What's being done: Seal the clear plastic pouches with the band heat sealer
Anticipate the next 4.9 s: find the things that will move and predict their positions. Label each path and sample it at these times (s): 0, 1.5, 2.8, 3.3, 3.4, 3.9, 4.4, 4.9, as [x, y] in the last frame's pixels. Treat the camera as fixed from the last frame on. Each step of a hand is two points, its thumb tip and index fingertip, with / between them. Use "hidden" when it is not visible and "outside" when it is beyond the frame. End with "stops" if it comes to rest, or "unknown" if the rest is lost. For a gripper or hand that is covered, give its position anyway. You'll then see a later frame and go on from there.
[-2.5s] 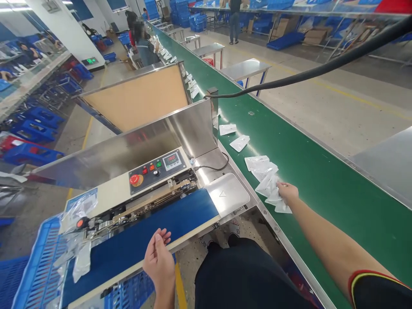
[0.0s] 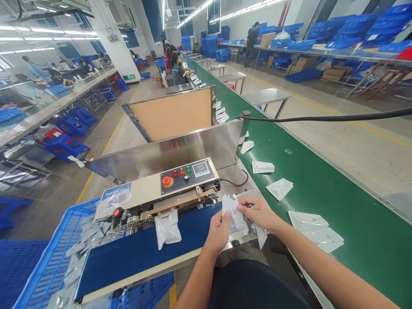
clear plastic pouch: [233, 216] [167, 227] [167, 227] hidden hidden hidden hidden hidden
clear plastic pouch: [259, 233] [236, 221] [204, 216] [204, 216] [204, 216] hidden hidden hidden
clear plastic pouch: [280, 188] [280, 188] [280, 188] [280, 188] [280, 188] [345, 218] [286, 216] [238, 214]
clear plastic pouch: [308, 223] [308, 223] [308, 223] [388, 247] [381, 245] [353, 235] [283, 230] [259, 228]
clear plastic pouch: [324, 239] [324, 239] [324, 239] outside outside [375, 230] [290, 237] [268, 234]
left hand: [229, 210]/[235, 213] [226, 211]/[232, 212] [176, 227]/[174, 222] [198, 208]/[196, 203] [199, 208]/[197, 204] [202, 217]/[200, 213] [259, 212]/[260, 210] [228, 203]/[230, 212]

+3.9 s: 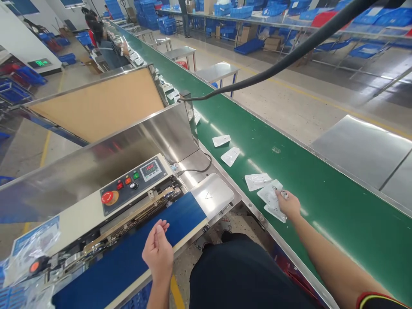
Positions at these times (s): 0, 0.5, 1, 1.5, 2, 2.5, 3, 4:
clear plastic pouch: [270, 192] [203, 228] [180, 221] [166, 222] [128, 251] [128, 251] [128, 251] hidden
clear plastic pouch: [275, 209] [218, 229] [204, 227] [195, 219] [185, 231] [186, 220] [189, 205] [124, 252]
clear plastic pouch: [281, 212] [233, 229] [210, 236] [198, 224] [198, 233] [191, 229] [198, 217] [189, 223]
left hand: [161, 226]/[162, 221] [212, 202]/[216, 197] [188, 200]/[194, 206] [162, 215]/[167, 215] [197, 215]/[202, 208] [187, 210]/[194, 203] unknown
right hand: [277, 192]/[278, 195] [229, 208]/[230, 209] [201, 194]/[212, 196] [186, 196]/[193, 196] [189, 194]/[194, 189] [197, 206]/[205, 209] [200, 189]/[207, 192] [197, 204]/[198, 200]

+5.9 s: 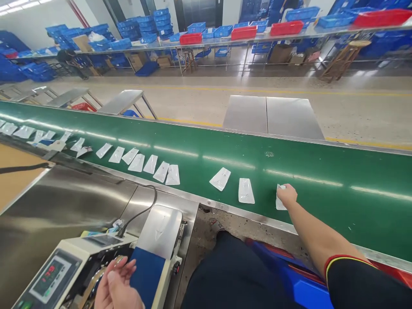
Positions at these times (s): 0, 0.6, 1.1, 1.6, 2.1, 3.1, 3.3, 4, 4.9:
clear plastic pouch: [220, 179] [229, 184] [125, 276] outside hidden hidden hidden hidden hidden
clear plastic pouch: [245, 191] [234, 194] [153, 265] [156, 263] [142, 293] [134, 274] [126, 295] outside outside
clear plastic pouch: [281, 197] [241, 201] outside outside outside outside outside hidden hidden
left hand: [114, 268]/[115, 261] outside [147, 272]/[146, 255] [131, 274]/[144, 282] outside [125, 271]/[140, 280] [110, 299]/[133, 296] [129, 293]/[141, 273] outside
right hand: [277, 187]/[280, 186] [234, 180]/[236, 182] [161, 238]/[165, 238] [143, 246]/[150, 245] [125, 278]/[133, 272] [143, 246]/[148, 245] [129, 267]/[138, 263] [129, 282]/[141, 274] [150, 232]/[157, 229]

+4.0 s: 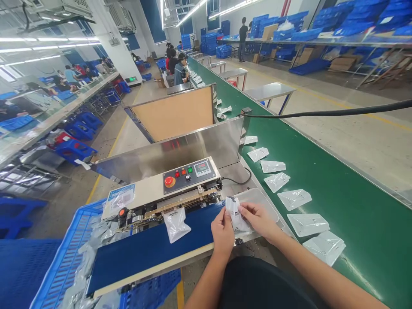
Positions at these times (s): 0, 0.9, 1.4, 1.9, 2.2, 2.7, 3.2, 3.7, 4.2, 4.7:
clear plastic pouch: [236, 215] [232, 205] [232, 205] [232, 205] [232, 205] [232, 205] hidden hidden hidden hidden
clear plastic pouch: [294, 199] [294, 199] [294, 199] [331, 221] [320, 205] [245, 208] [221, 207] [191, 220] stops
clear plastic pouch: [308, 224] [308, 224] [308, 224] [368, 226] [377, 208] [268, 228] [239, 217] [239, 230] [239, 216] [221, 207]
clear plastic pouch: [325, 247] [325, 247] [340, 273] [342, 255] [331, 235] [278, 234] [250, 216] [248, 238] [253, 220] [249, 209]
left hand: [228, 209]/[230, 207] [199, 209]/[198, 209] [197, 211]/[196, 208] [204, 216]/[202, 214] [220, 220]/[217, 216] [234, 201]/[235, 206] [216, 197]/[213, 203] [238, 219]/[240, 220] [229, 206]/[234, 213] [212, 200]/[216, 209]
right hand: [237, 206]/[234, 208] [249, 193]/[247, 195] [337, 243]/[355, 270] [331, 229]/[331, 232] [322, 213]/[317, 214] [246, 202]/[253, 208] [225, 198]/[230, 198] [226, 202]/[227, 198] [242, 206]/[244, 213] [225, 195]/[233, 197]

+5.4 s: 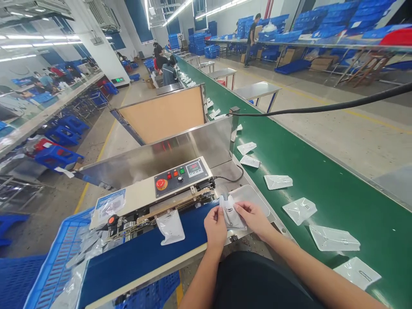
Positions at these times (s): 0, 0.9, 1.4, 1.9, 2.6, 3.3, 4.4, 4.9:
clear plastic pouch: [232, 214] [195, 212] hidden hidden hidden hidden hidden hidden
clear plastic pouch: [299, 210] [299, 210] [299, 210] [335, 238] [246, 206] [228, 204] [163, 231] [163, 231]
clear plastic pouch: [333, 239] [333, 239] [333, 239] [353, 258] [268, 223] [244, 216] [229, 206] [210, 203]
clear plastic pouch: [357, 273] [357, 273] outside [360, 279] [283, 233] [259, 218] [254, 223] [238, 210]
left hand: [223, 207]/[224, 208] [183, 221]/[178, 217] [206, 196]/[204, 192] [207, 205]/[205, 204] [237, 205]/[236, 201] [221, 199]/[222, 202] [224, 203]/[229, 211] [206, 203]/[210, 211]
right hand: [234, 204]/[232, 209] [266, 199]/[263, 203] [398, 304]/[404, 308] [350, 251]/[352, 253] [249, 206]/[251, 205] [234, 197]/[239, 200] [235, 197]/[237, 202] [219, 194]/[227, 199]

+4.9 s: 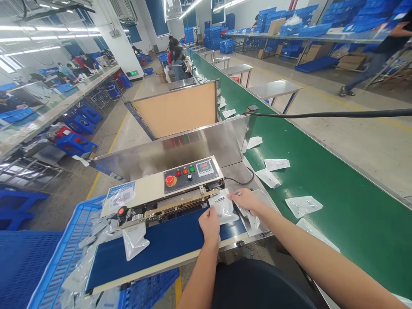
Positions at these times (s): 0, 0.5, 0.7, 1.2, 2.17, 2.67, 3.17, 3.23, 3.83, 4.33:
clear plastic pouch: [223, 207] [190, 224] [190, 224] [190, 224] hidden hidden hidden hidden hidden hidden
clear plastic pouch: [251, 216] [239, 214] [244, 215] [237, 206] hidden hidden hidden hidden hidden hidden
clear plastic pouch: [303, 205] [303, 205] [303, 205] [303, 205] [303, 205] [303, 205] outside outside [254, 213] [228, 204]
clear plastic pouch: [318, 234] [318, 234] [318, 234] [318, 234] [318, 234] [342, 266] [348, 274] [348, 275] [267, 228] [249, 221]
clear plastic pouch: hidden hidden hidden hidden outside outside [381, 305] [377, 301] [277, 236] [263, 224]
left hand: [214, 204]/[217, 211] [235, 211]/[233, 208] [234, 208]/[235, 207] [227, 201]/[226, 205] [207, 202]/[204, 198] [222, 198]/[219, 197] [214, 207]/[212, 207] [215, 209]/[213, 208] [254, 216]/[255, 219] [224, 199]/[225, 205]
right hand: [228, 195]/[236, 202] [241, 193]/[236, 191] [243, 203]/[240, 206] [240, 196]/[244, 202] outside unknown

